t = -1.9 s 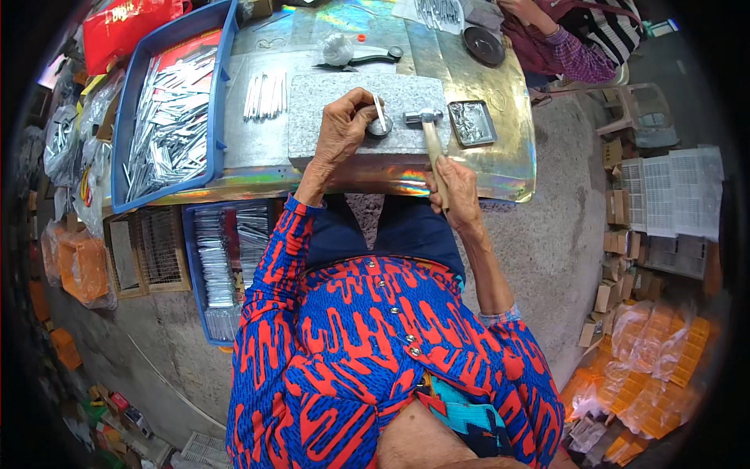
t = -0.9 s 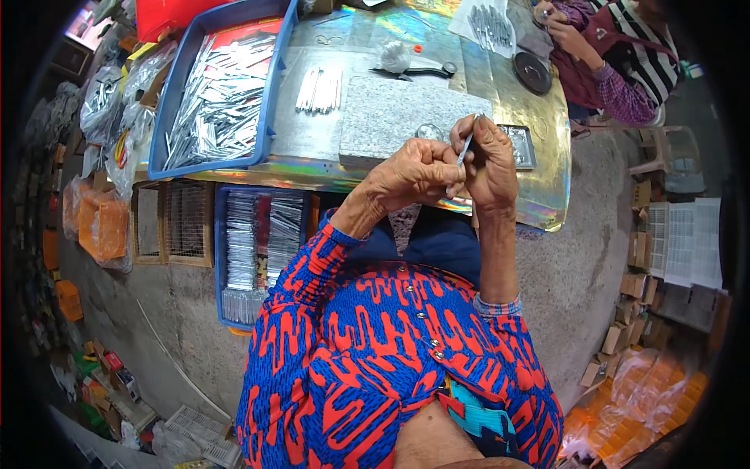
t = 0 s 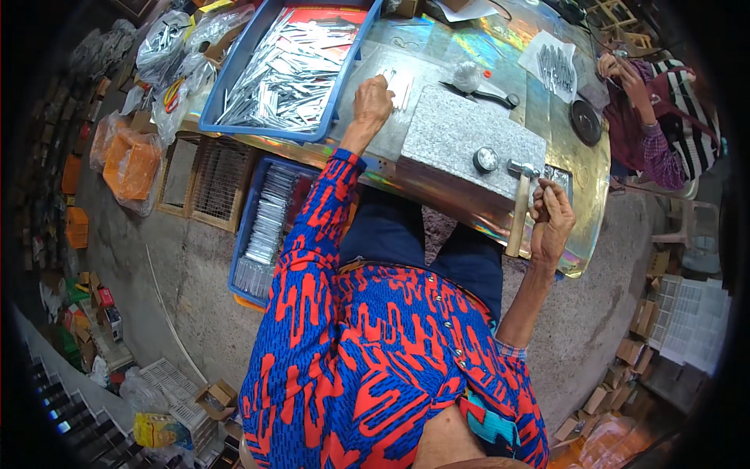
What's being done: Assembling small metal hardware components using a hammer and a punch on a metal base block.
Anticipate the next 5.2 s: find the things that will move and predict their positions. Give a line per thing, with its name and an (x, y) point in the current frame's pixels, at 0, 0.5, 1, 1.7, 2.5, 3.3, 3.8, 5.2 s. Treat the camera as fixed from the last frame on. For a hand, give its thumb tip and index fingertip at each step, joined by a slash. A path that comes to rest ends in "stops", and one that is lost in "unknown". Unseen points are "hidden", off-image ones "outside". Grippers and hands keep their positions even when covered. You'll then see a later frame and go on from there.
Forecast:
slim metal tweezers: hidden hidden hidden (371, 97) (490, 154) (494, 160) (490, 160) (500, 170)
left hand: (387, 89)/(383, 91) (323, 91)/(322, 90) (306, 96)/(306, 92) (376, 100)/(376, 95) (495, 161)/(496, 160) (501, 172)/(500, 168) (498, 174)/(497, 169) (501, 186)/(508, 187)
right hand: (550, 191)/(545, 182) (558, 197)/(554, 189) (565, 205)/(561, 197) (560, 196)/(563, 195) (567, 196)/(563, 198) (563, 193)/(564, 190) (559, 194)/(564, 191) (532, 181)/(530, 169)

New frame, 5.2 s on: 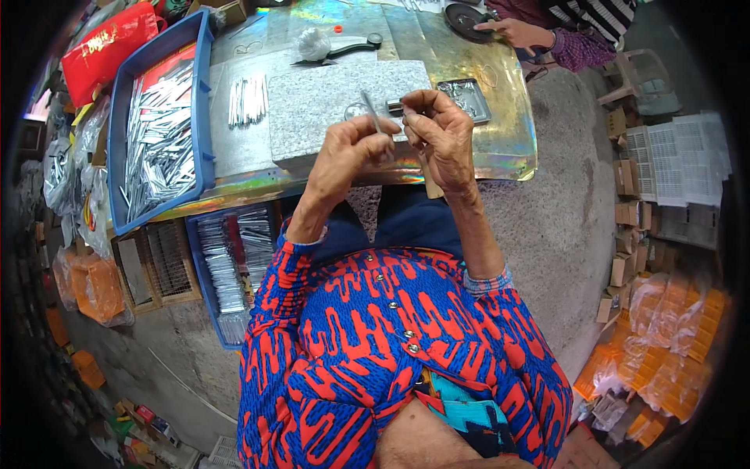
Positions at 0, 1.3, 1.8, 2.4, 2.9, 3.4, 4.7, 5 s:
slim metal tweezers: (375, 120) (347, 134) stops
small metal insert: (404, 121) (382, 153) (383, 154) (388, 150) (388, 150) (389, 148) (383, 155) (386, 145)
left hand: (383, 136)/(394, 131) (360, 131)/(365, 132) (352, 133)/(365, 137) (358, 136)/(365, 136) stops
right hand: (411, 113)/(405, 100) (390, 148)/(383, 140) (394, 149)/(385, 143) (395, 153)/(391, 148) (402, 155)/(398, 149) (400, 153)/(399, 148) (395, 158)/(392, 150) (391, 152)/(393, 144)

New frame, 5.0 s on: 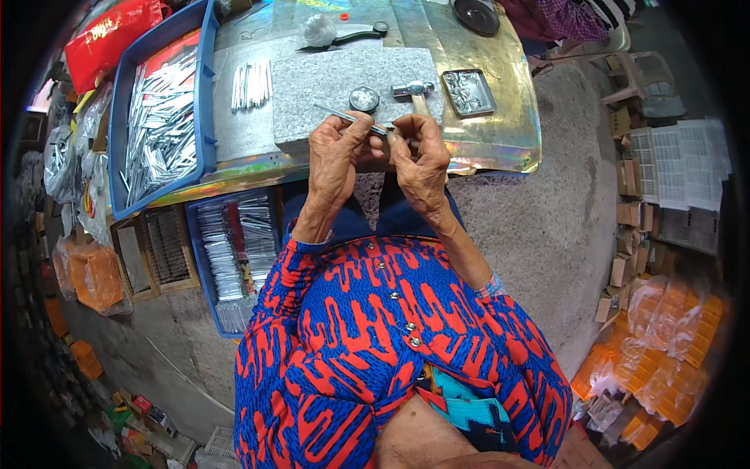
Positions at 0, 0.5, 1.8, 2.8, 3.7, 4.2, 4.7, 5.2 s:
wooden-handled hammer: (422, 110) (422, 110) (422, 110) (422, 110) (488, 75) (434, 110) (426, 130) (426, 130)
slim metal tweezers: (353, 120) (349, 118) (359, 79) (367, 96) (370, 100) (371, 100) (349, 83) (386, 97)
left hand: (365, 120)/(367, 120) (366, 120)/(364, 120) (365, 85)/(362, 84) (367, 84)/(369, 87) (367, 87)/(368, 88) (367, 87)/(369, 88) (351, 74)/(353, 80) (386, 104)/(383, 111)
right hand: (396, 137)/(398, 129) (388, 135)/(389, 137) (402, 101)/(395, 92) (364, 117)/(376, 112) (451, 111)/(460, 85) (438, 130)/(441, 135) (442, 128)/(447, 131) (393, 87)/(384, 85)

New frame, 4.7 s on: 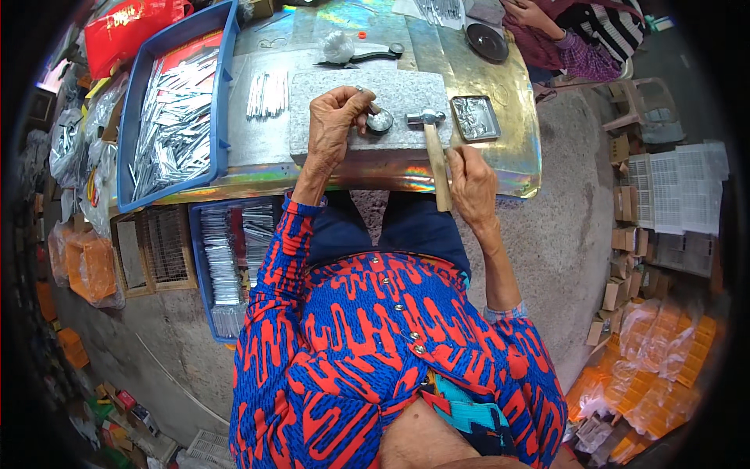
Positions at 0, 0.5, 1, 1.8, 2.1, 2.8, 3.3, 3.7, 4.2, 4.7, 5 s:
slim metal tweezers: (367, 102) (403, 120) (407, 131) (253, 97) hidden hidden hidden hidden hidden hidden hidden
slim metal tweezers: hidden hidden hidden hidden hidden hidden hidden (224, 115) (299, 119) (297, 120) (337, 114)
left hand: (370, 94)/(371, 100) (403, 126)/(399, 132) (394, 154)/(391, 161) (249, 103)/(250, 103) (228, 101)/(230, 99) (197, 122)/(201, 119) (183, 131)/(185, 126) (210, 118)/(208, 114) (316, 126)/(314, 121) (308, 122)/(309, 121) (338, 110)/(344, 108)
right hand: (451, 152)/(455, 155) (412, 112)/(403, 109) (430, 99)/(400, 117) (443, 139)/(431, 136) (448, 140)/(436, 136) (463, 139)/(451, 136) (492, 125)/(488, 123) (484, 123)/(483, 123) (480, 121)/(484, 116) (492, 121)/(492, 124) (474, 123)/(471, 117)

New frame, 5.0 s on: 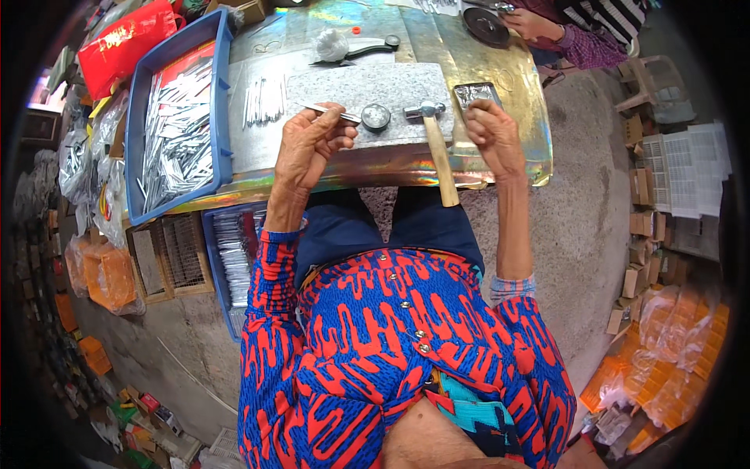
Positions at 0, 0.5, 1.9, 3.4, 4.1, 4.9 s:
wooden-handled hammer: (437, 145) (437, 145) (437, 145) (437, 145) (437, 145) (414, 110)
slim metal tweezers: (333, 114) (377, 117) (351, 94) (379, 98) (382, 113) (383, 113)
small metal insert: hidden (401, 134) (377, 116) hidden hidden hidden
left hand: (332, 110)/(339, 107) (373, 113)/(379, 110) (363, 94)/(366, 93) (380, 104)/(379, 101) stops
right hand: (476, 111)/(473, 106) (410, 118)/(410, 119) (392, 128)/(386, 115) (382, 76)/(378, 99) (429, 136)/(449, 129) (445, 128)/(451, 112)

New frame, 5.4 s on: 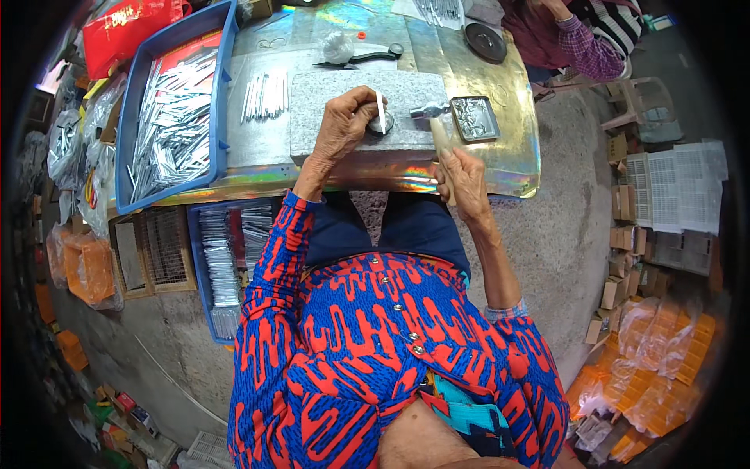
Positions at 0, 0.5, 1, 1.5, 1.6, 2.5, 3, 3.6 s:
wooden-handled hammer: (442, 143) (431, 194) stops
slim metal tweezers: (381, 113) (370, 82) (406, 107) (267, 77) (262, 83) hidden hidden hidden
left hand: (380, 106)/(382, 105) (369, 97)/(373, 103) (394, 123)/(389, 133) (276, 95)/(273, 97) (264, 96)/(261, 96) (193, 132)/(199, 129) (187, 131)/(191, 126) (180, 118)/(177, 114)
right hand: (445, 150)/(436, 163) (436, 122)/(433, 127) (424, 84)/(401, 95) (425, 103)/(410, 102) (429, 110)/(415, 107) (467, 119)/(458, 114) (494, 120)/(487, 117) (478, 120)/(479, 120)

